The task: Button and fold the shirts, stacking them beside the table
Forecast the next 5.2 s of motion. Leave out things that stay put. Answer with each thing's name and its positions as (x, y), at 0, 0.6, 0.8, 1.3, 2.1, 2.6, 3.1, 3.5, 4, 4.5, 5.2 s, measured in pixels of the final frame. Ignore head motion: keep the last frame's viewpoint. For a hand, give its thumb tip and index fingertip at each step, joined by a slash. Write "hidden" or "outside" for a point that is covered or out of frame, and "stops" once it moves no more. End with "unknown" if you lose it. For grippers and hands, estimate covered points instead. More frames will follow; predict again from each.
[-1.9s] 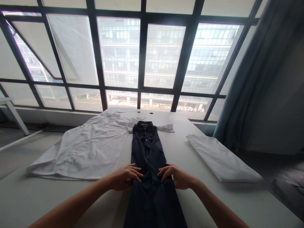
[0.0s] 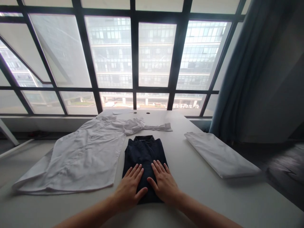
navy button-up shirt: (146, 166) (146, 166) (146, 166) (146, 166) (147, 163) (147, 163) (150, 165) (167, 163) (201, 149) (209, 151) (221, 155)
left hand: (147, 190)/(146, 170) (136, 152)/(131, 146) (135, 149)/(131, 143) (145, 158)/(142, 149) (159, 189)/(163, 172) (161, 190)/(166, 176) (142, 160)/(140, 152) (139, 157)/(139, 153) (140, 162)/(141, 156) (141, 162)/(141, 156) (117, 147)/(118, 149)
right hand: (148, 177)/(150, 164) (153, 148)/(156, 143) (153, 147)/(155, 142) (151, 148)/(155, 142) (156, 150)/(159, 153) (157, 150)/(158, 154) (161, 148)/(161, 153) (173, 141)/(174, 141) (195, 119)/(197, 122) unknown

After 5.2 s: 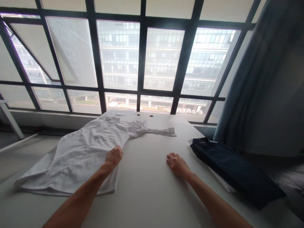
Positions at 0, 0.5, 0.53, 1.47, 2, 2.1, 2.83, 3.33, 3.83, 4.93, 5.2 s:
white button-up shirt: (90, 155) (95, 146) (96, 143) (100, 152) (126, 155) (126, 156) (137, 153) (134, 153) (137, 151) (150, 155) (146, 177)
left hand: (120, 149)/(120, 151) (104, 122)/(106, 124) (103, 119)/(105, 121) (115, 170)/(113, 175) (138, 162)/(141, 158) (139, 164)/(142, 161) (127, 166)/(128, 164) (111, 154)/(112, 147) (95, 153)/(96, 148) (111, 156)/(109, 156) (80, 176)/(90, 181)
right hand: (168, 160)/(167, 157) (167, 159)/(168, 158) (167, 159)/(168, 158) (133, 143)/(131, 143) (174, 138)/(174, 137) (161, 140)/(162, 139) (165, 147)/(168, 145) (149, 157)/(151, 152) (165, 155)/(167, 149) (193, 161)/(194, 165) (207, 175)/(201, 178)

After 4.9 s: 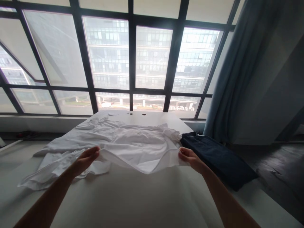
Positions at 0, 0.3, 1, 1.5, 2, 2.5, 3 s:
white button-up shirt: (139, 151) (134, 171) (137, 176) (141, 171) (139, 168) (139, 177) (138, 175)
left hand: (99, 154)/(98, 155) (64, 176)/(77, 181) (115, 187)/(118, 172) (126, 147)/(128, 142) (120, 139)/(119, 140) (117, 149)/(115, 147) (112, 156)/(112, 155)
right hand: (179, 154)/(180, 157) (190, 165)/(186, 168) (168, 168)/(166, 158) (157, 146)/(157, 143) (159, 141)/(159, 141) (152, 148)/(154, 145) (164, 138)/(166, 137)

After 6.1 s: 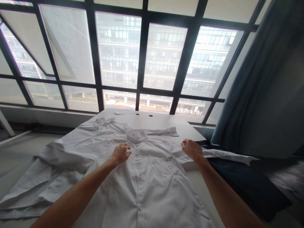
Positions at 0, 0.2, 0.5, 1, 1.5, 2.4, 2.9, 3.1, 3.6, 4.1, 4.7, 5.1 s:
white button-up shirt: (140, 175) (139, 176) (139, 174) (140, 176) (138, 174) (139, 180) (139, 180) (139, 180) (138, 187) stops
left hand: (130, 152)/(131, 150) (136, 155)/(137, 155) (135, 157)/(135, 159) (138, 152)/(137, 156) (140, 150)/(138, 154) (139, 151)/(138, 156) (138, 152)/(139, 154) (137, 153)/(137, 153) (135, 176)/(134, 179) (139, 176)/(133, 180) (141, 174)/(135, 178) (142, 174)/(136, 178)
right hand: (183, 145)/(183, 145) (150, 152)/(152, 153) (132, 157)/(137, 155) (140, 152)/(141, 154) (139, 153)/(137, 155) (138, 154)/(137, 154) (140, 153)/(140, 156) (139, 153)/(139, 156) (137, 175)/(143, 180) (139, 173)/(139, 177) (141, 174)/(139, 178) (144, 175)/(140, 178)

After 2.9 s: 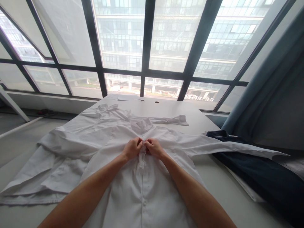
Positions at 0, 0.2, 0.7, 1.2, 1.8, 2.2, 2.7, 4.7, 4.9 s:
white button-up shirt: (143, 171) (143, 171) (143, 180) (144, 180) (144, 180) (144, 179) (142, 178) (146, 165) (147, 163)
left hand: (142, 143)/(143, 144) (141, 143)/(142, 143) (139, 168)/(138, 171) (143, 168)/(137, 173) (146, 167)/(140, 171) (147, 168)/(140, 171) (147, 165)/(141, 172) (139, 129)/(139, 122) (140, 127)/(140, 126)
right hand: (145, 144)/(145, 147) (144, 143)/(144, 146) (141, 167)/(148, 173) (144, 166)/(143, 169) (146, 167)/(144, 170) (149, 167)/(145, 171) (144, 167)/(145, 170) (152, 134)/(154, 130) (151, 138)/(153, 133)

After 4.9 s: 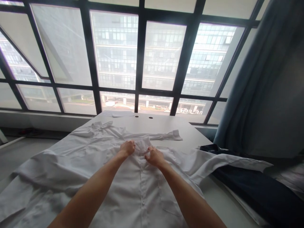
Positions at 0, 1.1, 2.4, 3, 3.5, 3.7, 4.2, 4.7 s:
white button-up shirt: (143, 186) (142, 191) (142, 194) stops
left hand: (135, 145)/(135, 143) (133, 150)/(133, 148) (136, 159)/(133, 160) (136, 164)/(134, 165) (139, 156)/(136, 159) (139, 154)/(135, 158) (140, 162)/(139, 158) (142, 159)/(139, 161)
right hand: (146, 156)/(148, 150) (157, 159)/(153, 152) (152, 146)/(151, 145) (150, 147)/(151, 148) (146, 154)/(147, 156) (147, 153)/(147, 154) (150, 146)/(151, 146) (146, 147)/(149, 149)

